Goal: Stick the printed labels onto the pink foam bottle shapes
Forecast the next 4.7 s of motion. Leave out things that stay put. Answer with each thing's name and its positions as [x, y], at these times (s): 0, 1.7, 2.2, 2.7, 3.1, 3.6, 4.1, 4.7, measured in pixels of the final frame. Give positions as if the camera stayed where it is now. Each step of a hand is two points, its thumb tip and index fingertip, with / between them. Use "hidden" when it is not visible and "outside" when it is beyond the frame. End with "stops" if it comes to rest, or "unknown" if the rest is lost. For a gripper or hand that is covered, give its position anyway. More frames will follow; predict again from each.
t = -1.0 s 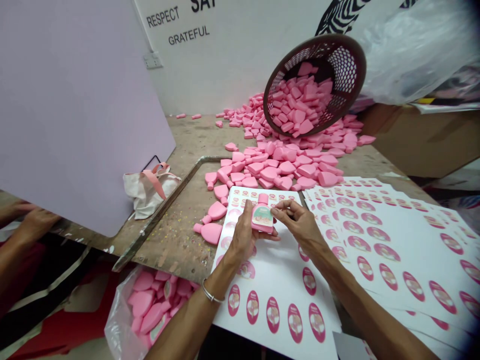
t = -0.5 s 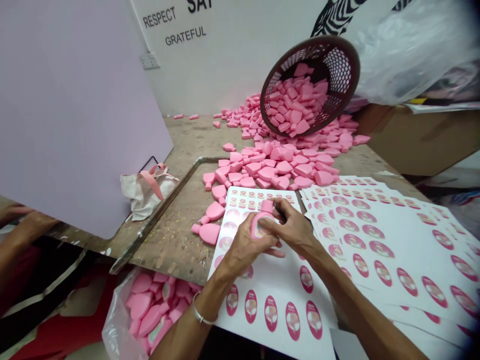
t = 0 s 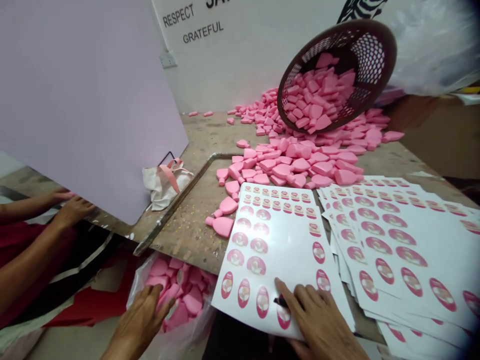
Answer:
pink foam bottle: [222, 226] [222, 226] [220, 221] [252, 236] [292, 256] stops
label sheet with pink stickers: [279, 255] hidden [444, 262] stops
black tweezers: [281, 301] hidden hidden [335, 261] [325, 256] [323, 257] [337, 262] [326, 262]
green printed label: hidden [306, 258] [306, 258] [306, 258] [306, 258] [305, 257] [304, 257] [293, 258]
left hand: [177, 292]/[174, 289] [364, 263]/[359, 252] [229, 214]/[210, 216] [262, 230]/[255, 228] [305, 252]/[298, 250] [301, 249]/[297, 247] [271, 235]/[297, 242] [270, 235]/[298, 241]

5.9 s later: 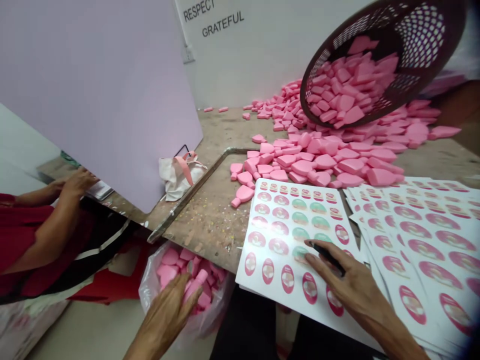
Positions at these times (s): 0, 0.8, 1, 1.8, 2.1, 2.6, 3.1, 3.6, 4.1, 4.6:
pink foam bottle: [193, 288] [179, 298] stops
pink foam bottle: [244, 194] [283, 249] [277, 259] [294, 259] [295, 260] [294, 259] [290, 258] [294, 262] [296, 264] [297, 265]
black tweezers: [325, 256] [313, 265] [309, 280] [327, 259] [325, 256] [322, 256] [350, 269] [338, 274] [336, 272] [334, 271]
green printed label: [301, 255] [301, 255] [301, 255] [301, 255] [301, 255] [304, 254] [309, 263] [296, 270] stops
left hand: [197, 283]/[197, 276] [278, 246]/[270, 249] [287, 255]/[284, 250] [307, 253]/[301, 250] [306, 253]/[300, 250] [302, 252]/[299, 251] [276, 246]/[285, 250] [275, 243]/[292, 252] [286, 252]/[289, 253] [309, 259]/[305, 260]
right hand: [309, 256]/[310, 242] [293, 260]/[294, 242] [291, 271]/[279, 264] [322, 254]/[323, 260] [314, 252]/[322, 255] [314, 253]/[320, 254] [328, 260]/[326, 251] [311, 266]/[308, 255] stops

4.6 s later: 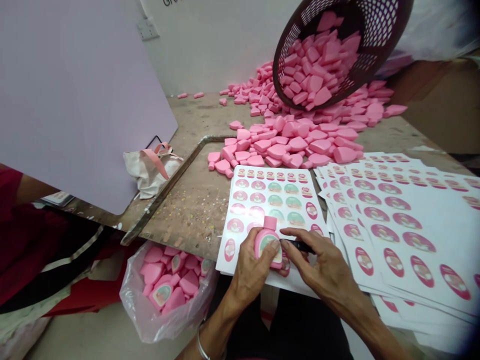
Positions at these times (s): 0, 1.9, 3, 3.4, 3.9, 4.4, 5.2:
pink foam bottle: [269, 245] [264, 244] hidden hidden [192, 272] stops
pink foam bottle: [223, 166] [223, 166] [226, 163] [238, 202] [271, 222] [271, 219] [267, 222]
black tweezers: [301, 245] [303, 250] [296, 239] [324, 229] [299, 214] [295, 214] [317, 220]
green printed label: [270, 248] [264, 246] hidden hidden [192, 272] stops
left hand: [278, 238]/[276, 240] [251, 230]/[263, 234] [223, 172]/[228, 162] [244, 200]/[242, 197] [276, 211]/[274, 214] [276, 211]/[275, 214] [254, 208]/[269, 214]
right hand: [283, 243]/[281, 232] [286, 245]/[284, 237] [282, 238]/[282, 234] [313, 226]/[306, 224] [294, 213]/[294, 213] [290, 212]/[292, 216] [296, 213]/[299, 214]

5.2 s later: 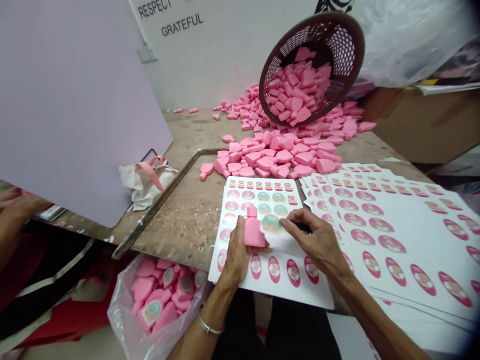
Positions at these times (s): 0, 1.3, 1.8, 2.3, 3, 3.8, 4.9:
pink foam bottle: [253, 229] [235, 271] hidden hidden hidden hidden hidden
pink foam bottle: [206, 170] [206, 170] [206, 170] [207, 171] [256, 234] [275, 224] [271, 225]
black tweezers: [300, 226] [286, 231] [287, 231] [287, 231] [312, 235] [301, 221] [304, 224]
green printed label: [271, 224] [237, 268] hidden hidden hidden hidden hidden
green printed label: [282, 221] [282, 221] [282, 221] [282, 221] [282, 221] [286, 222] [273, 227]
left hand: [243, 216]/[258, 222] [252, 268]/[253, 256] [175, 235]/[178, 239] [206, 172]/[206, 173] [265, 224]/[266, 229] [284, 214]/[282, 220] [254, 204]/[276, 211]
right hand: [281, 221]/[285, 221] [264, 237]/[270, 221] unknown

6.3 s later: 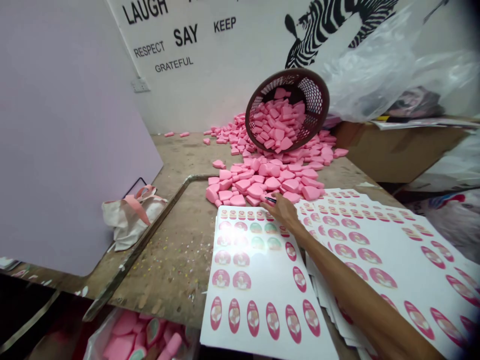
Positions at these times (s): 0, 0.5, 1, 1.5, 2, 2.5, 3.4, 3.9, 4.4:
pink foam bottle: [271, 198] [258, 289] [246, 242] [245, 241] [246, 241] [246, 241] [252, 259] [253, 260] [253, 263]
black tweezers: [270, 200] [281, 277] [275, 236] [263, 245] [273, 241] [270, 241] [282, 261] [280, 260] [279, 265]
green printed label: [258, 243] [258, 243] [258, 243] [258, 243] [258, 243] [258, 243] [253, 261] [253, 263] [252, 266]
right hand: [264, 202]/[270, 197] [272, 284]/[281, 291] [270, 234]/[271, 236] [259, 241]/[263, 245] [269, 238]/[271, 242] [263, 240]/[271, 240] [263, 255]/[272, 261] [262, 255]/[271, 262] [260, 258]/[269, 265]

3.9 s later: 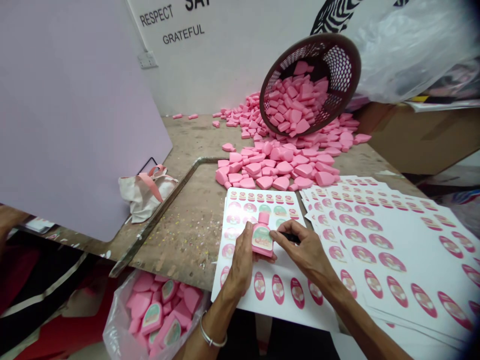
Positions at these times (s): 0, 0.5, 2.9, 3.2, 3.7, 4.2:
pink foam bottle: [263, 236] [262, 239] [258, 242] stops
black tweezers: [290, 237] [288, 241] [283, 244] [281, 243] [271, 239] [271, 236]
green printed label: [263, 238] [261, 241] [257, 242] stops
left hand: [248, 228]/[255, 226] [251, 230]/[256, 228] [245, 231]/[256, 235] [244, 226]/[263, 240] [244, 227]/[259, 236] [245, 228]/[265, 242]
right hand: [272, 231]/[281, 238] [270, 234]/[278, 241] [265, 237]/[273, 245] [263, 237]/[272, 243] [263, 241]/[261, 231] [258, 236]/[261, 244]

